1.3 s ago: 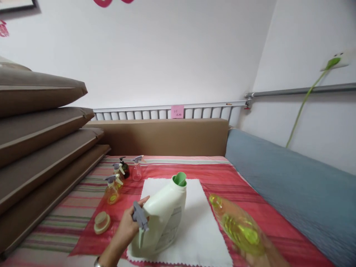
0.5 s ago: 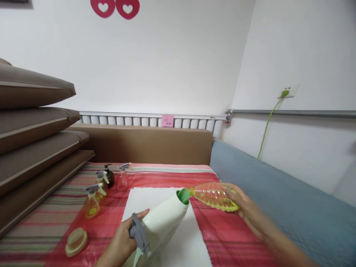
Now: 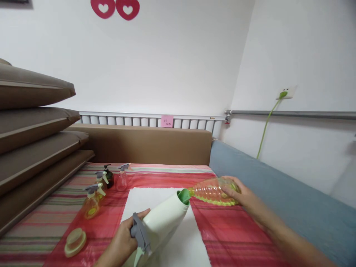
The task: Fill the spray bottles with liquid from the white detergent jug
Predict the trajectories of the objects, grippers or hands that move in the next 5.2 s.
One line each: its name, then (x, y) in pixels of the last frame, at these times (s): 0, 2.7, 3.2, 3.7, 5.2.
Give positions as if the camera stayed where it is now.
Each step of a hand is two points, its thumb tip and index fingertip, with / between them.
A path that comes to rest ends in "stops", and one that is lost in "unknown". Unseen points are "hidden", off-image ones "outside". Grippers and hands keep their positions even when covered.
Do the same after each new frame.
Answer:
white detergent jug: (161, 225) (149, 185) (146, 186) stops
yellow-green ribbed spray bottle: (215, 192) hidden hidden (204, 240) hidden
gray trigger spray head with tube: (141, 237) (141, 181) (134, 189) (129, 237) (107, 202)
left hand: (144, 238)/(150, 212) (140, 186)/(139, 176) (134, 194)/(134, 187) (135, 219)/(144, 221) (115, 209)/(114, 204)

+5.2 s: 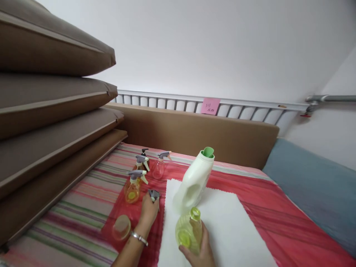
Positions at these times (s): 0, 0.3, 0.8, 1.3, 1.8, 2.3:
gray trigger spray head with tube: (154, 196) (154, 196) (149, 202) stops
left hand: (155, 199)/(153, 193) (160, 204)/(154, 190) (155, 200)/(155, 217) (155, 191)/(157, 211) (171, 190)/(174, 219) (168, 189)/(168, 216)

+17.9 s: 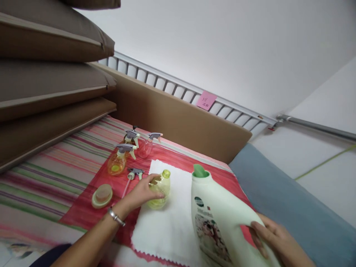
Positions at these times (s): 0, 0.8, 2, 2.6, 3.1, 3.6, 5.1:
white detergent jug: (225, 221) (195, 178) (193, 174) stops
yellow-green ribbed spray bottle: (159, 191) (162, 188) (159, 185) (152, 183) (163, 201) (165, 203) (164, 204)
gray trigger spray head with tube: (134, 174) (134, 174) (127, 176) (175, 191) (243, 210) (226, 199) (176, 195)
left hand: (163, 196)/(161, 178) (166, 199)/(161, 175) (162, 204)/(162, 176) (154, 190)/(154, 166) (166, 213)/(166, 187) (167, 218)/(166, 189) (169, 221)/(168, 191)
right hand: (248, 217)/(252, 234) (206, 181)/(204, 189) (132, 179)/(130, 172) (180, 197)/(176, 192) (247, 210)/(242, 200) (228, 198)/(220, 188) (181, 195)/(173, 191)

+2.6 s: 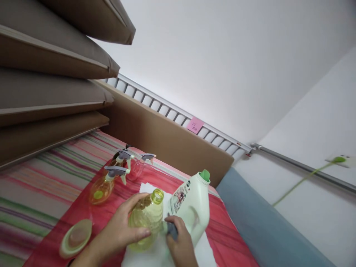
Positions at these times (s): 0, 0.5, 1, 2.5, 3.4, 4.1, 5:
yellow-green ribbed spray bottle: (146, 220) (155, 242) (156, 244) stops
gray trigger spray head with tube: (170, 229) (244, 255) (225, 240) (174, 236) (177, 236) (175, 231) (179, 233)
left hand: (148, 229)/(149, 196) (159, 261)/(159, 222) outside/(158, 224) outside/(160, 227) stops
right hand: (174, 235)/(169, 227) (246, 254)/(239, 239) (226, 237)/(217, 224) (177, 234)/(168, 228) (189, 216)/(182, 206) (181, 228)/(177, 215) (190, 221)/(177, 212)

